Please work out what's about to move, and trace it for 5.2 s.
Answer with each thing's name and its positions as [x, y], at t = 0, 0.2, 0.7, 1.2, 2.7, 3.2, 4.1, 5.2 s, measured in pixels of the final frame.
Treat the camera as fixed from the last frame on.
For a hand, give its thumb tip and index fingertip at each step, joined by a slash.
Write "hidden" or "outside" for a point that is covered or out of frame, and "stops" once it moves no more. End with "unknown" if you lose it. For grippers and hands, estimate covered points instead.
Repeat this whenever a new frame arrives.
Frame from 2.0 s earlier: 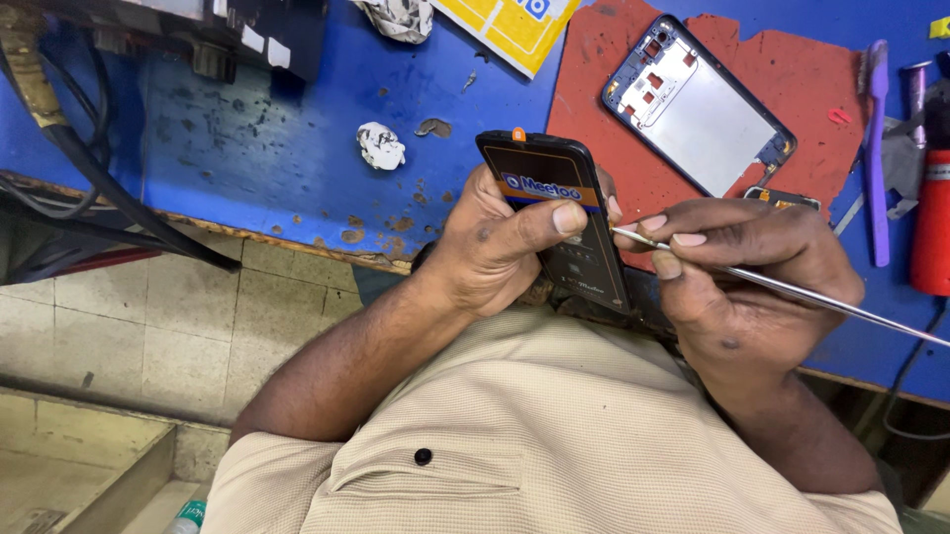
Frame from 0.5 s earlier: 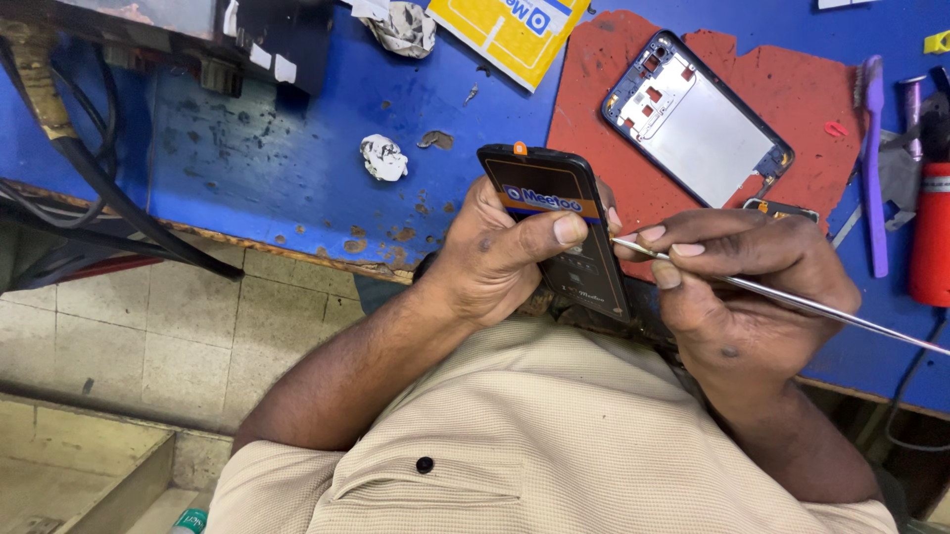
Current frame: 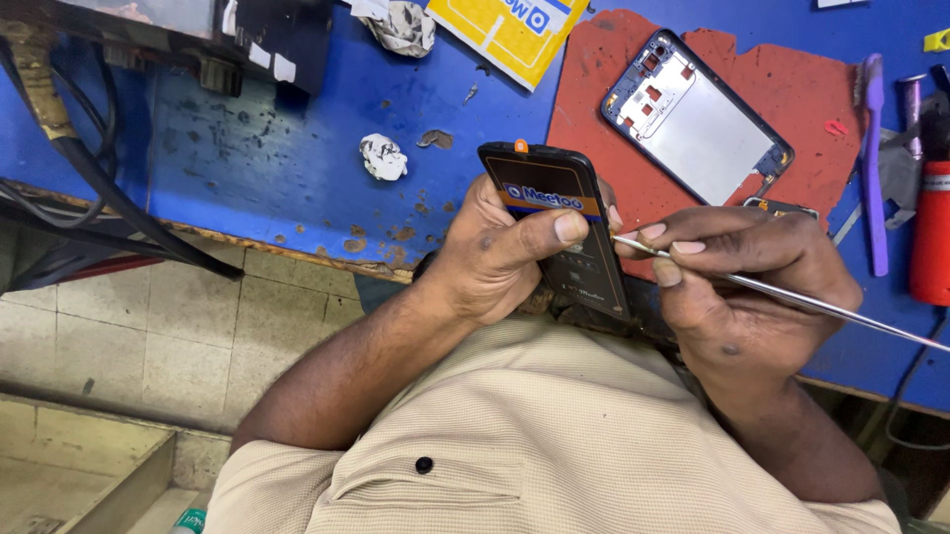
smartphone with Meetoo screen film and exposed battery: [560, 230] [559, 230] [561, 233] [567, 238] [644, 256] stops
metal tweezers: [776, 291] [775, 291] [782, 291] [820, 303] [859, 297] [774, 381] [744, 382] [745, 380]
left hand: [577, 225]/[589, 219] [576, 223]/[588, 217] [576, 225]/[587, 219] [561, 226]/[581, 217] [607, 277]/[612, 248] [612, 271]/[620, 243] stops
right hand: [661, 249]/[704, 243] [659, 245]/[706, 244] [668, 249]/[708, 246] [709, 271]/[753, 254] [845, 306]/[831, 294] [656, 346]/[671, 324] [640, 325]/[665, 311] [643, 323]/[665, 311]

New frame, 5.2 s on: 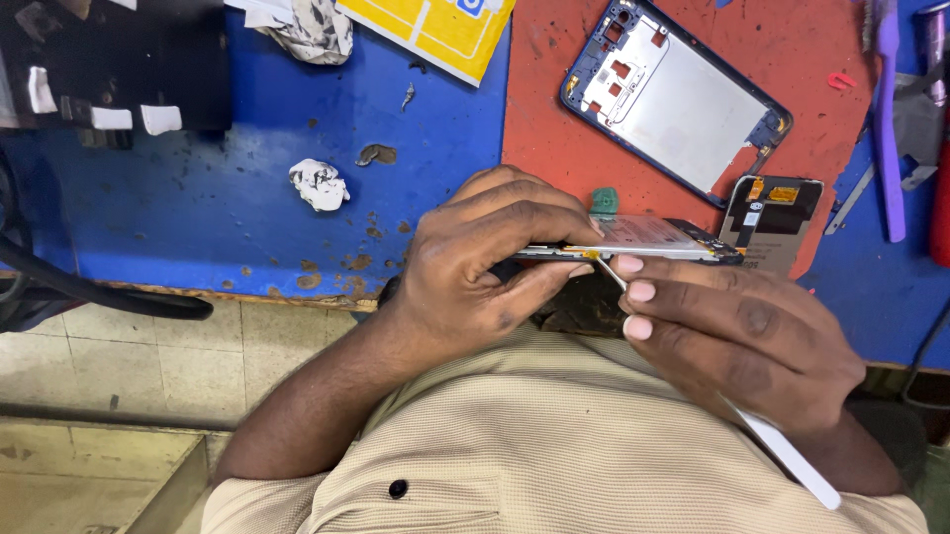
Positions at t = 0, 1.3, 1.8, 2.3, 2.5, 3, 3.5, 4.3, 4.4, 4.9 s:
smartphone with Meetoo screen film and exposed battery: [620, 242] [625, 239] [616, 240] [631, 227] [636, 226] [635, 225] [633, 230] [623, 249] [620, 248] [615, 252]
metal tweezers: [724, 395] [728, 398] [811, 393] outside outside [839, 195] stops
small flat metal blade: [851, 199] [851, 199] [851, 199] [851, 199] [851, 199] [851, 199] hidden hidden hidden [621, 284]
left hand: [584, 266]/[583, 231] [573, 276]/[594, 257] [566, 266]/[590, 250] [594, 246]/[605, 227] [599, 244]/[605, 227] [591, 244]/[601, 229] [585, 250]/[603, 236] [586, 278]/[580, 235] [588, 278]/[581, 240] [585, 283]/[580, 247]
right hand: [616, 324]/[635, 314] [621, 335]/[635, 321] [661, 343]/[674, 327] outside [892, 254]/[935, 225] [899, 223]/[935, 212] [879, 203]/[898, 187] [895, 218]/[901, 225] [890, 221]/[896, 230] [639, 277]/[651, 254]

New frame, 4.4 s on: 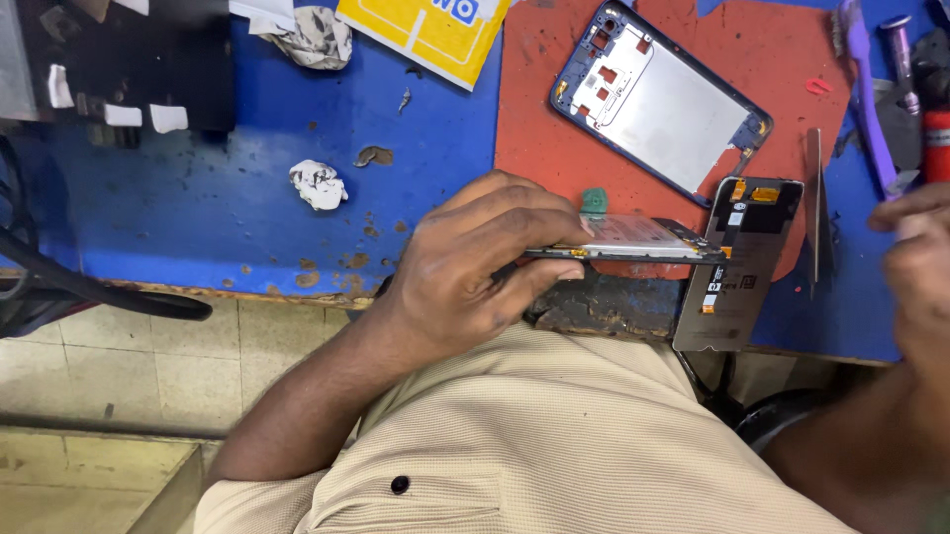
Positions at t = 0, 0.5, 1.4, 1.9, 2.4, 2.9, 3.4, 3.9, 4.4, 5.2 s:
left hand: [582, 273]/[575, 235] [579, 277]/[574, 243] [579, 284]/[579, 255] [576, 282]/[589, 252] [579, 285]/[587, 254] [587, 285]/[584, 249] [587, 283]/[586, 249] [584, 284]/[585, 247] [588, 282]/[582, 246] [546, 253]/[545, 234]
right hand: [875, 221]/[881, 229] [630, 270]/[640, 246] [609, 285]/[614, 255] [614, 296]/[608, 258] [638, 298]/[630, 257] [650, 289]/[663, 260] [624, 289]/[630, 259] [610, 284]/[622, 253] [641, 266]/[660, 250] [652, 246]/[682, 235]

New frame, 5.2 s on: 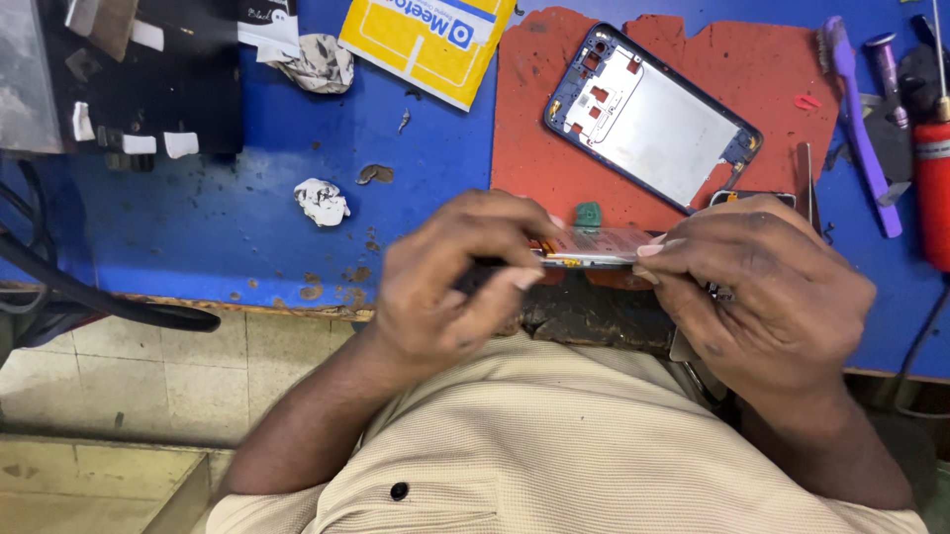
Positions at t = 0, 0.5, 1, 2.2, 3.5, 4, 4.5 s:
smartphone with Meetoo screen film and exposed battery: [597, 251] [594, 236] [609, 251] [632, 218] [468, 187] [474, 175] [522, 172]
blue phone housing with silver plate: [653, 119] [653, 119] [653, 119] [653, 119] [706, 53] [802, 9] [714, 94]
left hand: [538, 263]/[537, 246] [559, 243]/[568, 196] [561, 243]/[540, 121] [342, 150]/[357, 107] [486, 252]/[466, 123] [494, 251]/[473, 104] [530, 275]/[517, 99]
right hand: [641, 257]/[669, 246] [801, 150]/[808, 137] [656, 261]/[662, 212] [677, 248]/[710, 218] [760, 60]/[749, 35] [871, 22]/outside [750, 231]/[746, 81]

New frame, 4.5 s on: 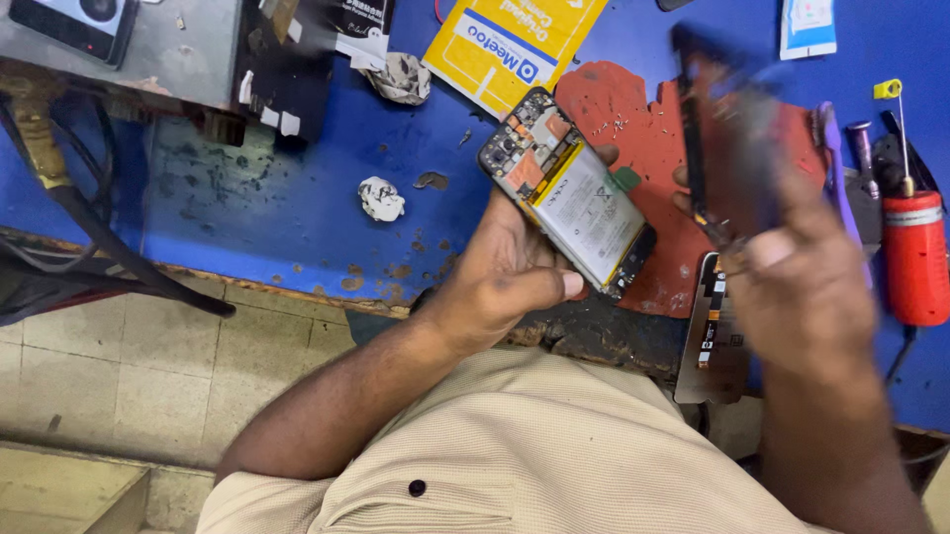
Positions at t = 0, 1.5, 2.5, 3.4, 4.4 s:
smartphone with Meetoo screen film and exposed battery: [567, 193] [631, 199] [624, 235] [613, 258] [605, 261]
blue phone housing with silver plate: [735, 141] [649, 191] [632, 213] [625, 241] [615, 244]
left hand: [569, 282]/[565, 135] [607, 272]/[530, 125] [567, 215]/[598, 179] [608, 238]/[617, 212] [607, 250]/[609, 225]
right hand: [763, 247]/[759, 133] [650, 249]/[682, 197] [663, 269]/[660, 217] [644, 278]/[644, 228] [633, 273]/[656, 241]

